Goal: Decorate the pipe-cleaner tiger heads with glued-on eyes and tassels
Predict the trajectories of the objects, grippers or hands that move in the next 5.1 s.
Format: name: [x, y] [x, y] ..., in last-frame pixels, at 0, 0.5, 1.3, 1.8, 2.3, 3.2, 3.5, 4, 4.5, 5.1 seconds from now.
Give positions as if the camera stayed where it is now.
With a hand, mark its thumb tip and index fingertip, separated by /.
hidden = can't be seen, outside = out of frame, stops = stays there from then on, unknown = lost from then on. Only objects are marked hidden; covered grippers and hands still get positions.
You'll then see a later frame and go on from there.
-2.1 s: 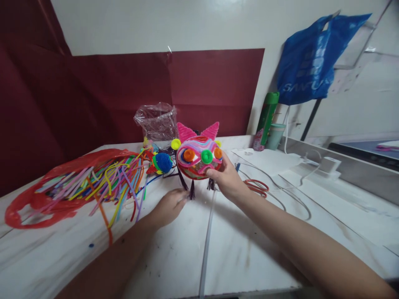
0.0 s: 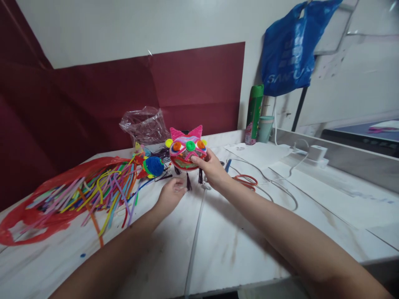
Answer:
pink pipe-cleaner tiger head with orange eyes: [188, 152] [183, 154] [195, 142] [193, 145] [194, 142] [192, 142] [190, 146] [167, 181] [156, 181] [159, 184]
left hand: [187, 189]/[185, 183] [200, 187]/[200, 179] [156, 177]/[161, 180] [170, 219]/[172, 198] [184, 208]/[185, 190] [183, 187]/[186, 177] [176, 179]/[178, 174] [160, 200]/[162, 171] [148, 190]/[155, 174] [144, 190]/[156, 177]
right hand: [191, 156]/[194, 148] [188, 160]/[190, 150] [200, 146]/[202, 138] [196, 152]/[199, 140] [198, 150]/[201, 137] [195, 150]/[199, 137] [194, 151]/[196, 140] [171, 189]/[174, 168] [182, 173]/[184, 177] [183, 179]/[181, 176]

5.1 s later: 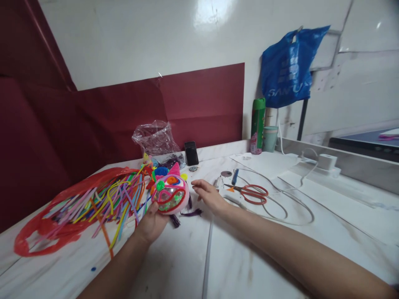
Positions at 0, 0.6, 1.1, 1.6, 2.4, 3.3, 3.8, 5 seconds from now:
pink pipe-cleaner tiger head with orange eyes: [170, 194] [166, 192] [158, 188] [158, 187] [172, 194] [190, 194] [189, 196] [191, 194]
left hand: [157, 200]/[167, 187] [151, 199]/[160, 183] [139, 196]/[151, 179] [147, 191]/[151, 178] unknown
right hand: [193, 189]/[191, 185] [185, 200]/[186, 193] [178, 216]/[187, 223] [177, 235]/[188, 239] [177, 212]/[184, 182] [203, 177]/[189, 190] [201, 180]/[188, 192] [203, 181]/[196, 192]

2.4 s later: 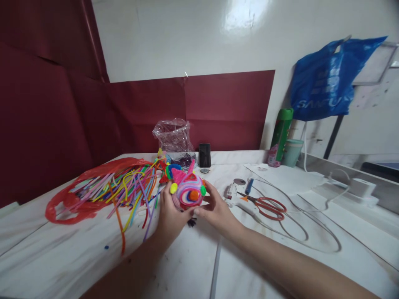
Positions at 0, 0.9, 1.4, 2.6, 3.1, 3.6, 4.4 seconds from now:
pink pipe-cleaner tiger head with orange eyes: [189, 190] [206, 193] [204, 195] [205, 193] [205, 193] [207, 196] [209, 197]
right hand: [194, 208]/[201, 180] [220, 179]/[204, 189] [217, 182]/[202, 191] [219, 183]/[211, 193] [219, 183]/[209, 191] [222, 182]/[205, 189] [221, 182]/[204, 189]

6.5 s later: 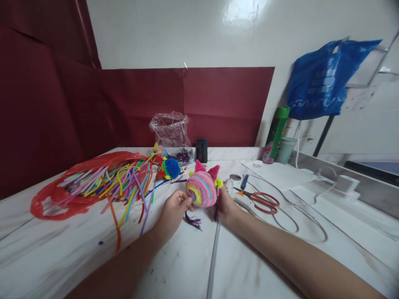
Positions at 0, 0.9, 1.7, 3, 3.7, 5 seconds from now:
pink pipe-cleaner tiger head with orange eyes: [202, 189] [209, 185] [212, 187] [204, 204] [204, 201] [185, 185]
left hand: [192, 197]/[188, 201] [201, 206]/[199, 211] [192, 199]/[188, 203] [186, 196]/[183, 199] [179, 188]/[183, 193] [190, 197]/[180, 179]
right hand: [212, 179]/[206, 185] [225, 175]/[211, 181] [225, 173]/[208, 180] [213, 187]/[198, 194] [212, 185]/[200, 193] [198, 198]/[201, 179]

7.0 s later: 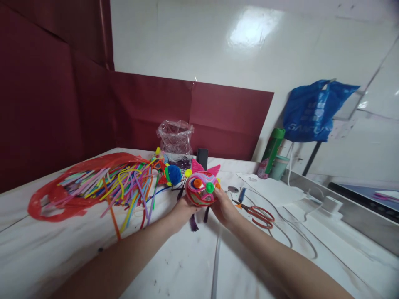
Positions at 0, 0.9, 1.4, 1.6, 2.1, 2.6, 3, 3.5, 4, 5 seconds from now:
pink pipe-cleaner tiger head with orange eyes: [202, 188] [208, 170] [193, 168] stops
blue multicolored pipe-cleaner tiger head with red ears: [172, 175] [172, 175] [172, 175] [172, 175] [172, 175] [170, 172] [176, 169] [168, 172] [174, 154] [166, 176]
left hand: [205, 207]/[201, 197] [197, 221]/[196, 227] [200, 225]/[196, 229] [200, 226]/[197, 229] [200, 228]/[198, 230] [196, 233]/[196, 235] [172, 189]/[165, 186] unknown
right hand: [214, 187]/[205, 181] [217, 172]/[214, 166] [198, 168]/[198, 167] [196, 168]/[197, 167] [201, 168]/[205, 165] [165, 181]/[173, 167] [182, 166]/[180, 167] [175, 169]/[174, 164] [179, 154]/[178, 147] [172, 173]/[176, 171]

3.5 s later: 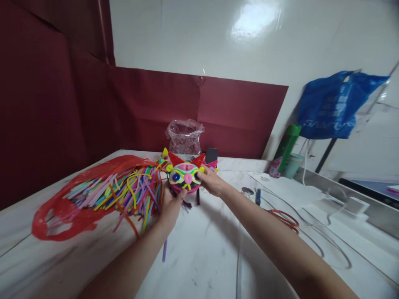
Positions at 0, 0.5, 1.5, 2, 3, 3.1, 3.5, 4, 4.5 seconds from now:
blue multicolored pipe-cleaner tiger head with red ears: [186, 178] [191, 158] [178, 180] stops
right hand: [195, 175]/[191, 168] [203, 159]/[198, 150] [185, 176]/[188, 174] [211, 215]/[213, 219] [215, 220]/[216, 226] [215, 219]/[216, 225] [214, 221]/[217, 229] [212, 221]/[215, 227] [214, 220]/[212, 225]

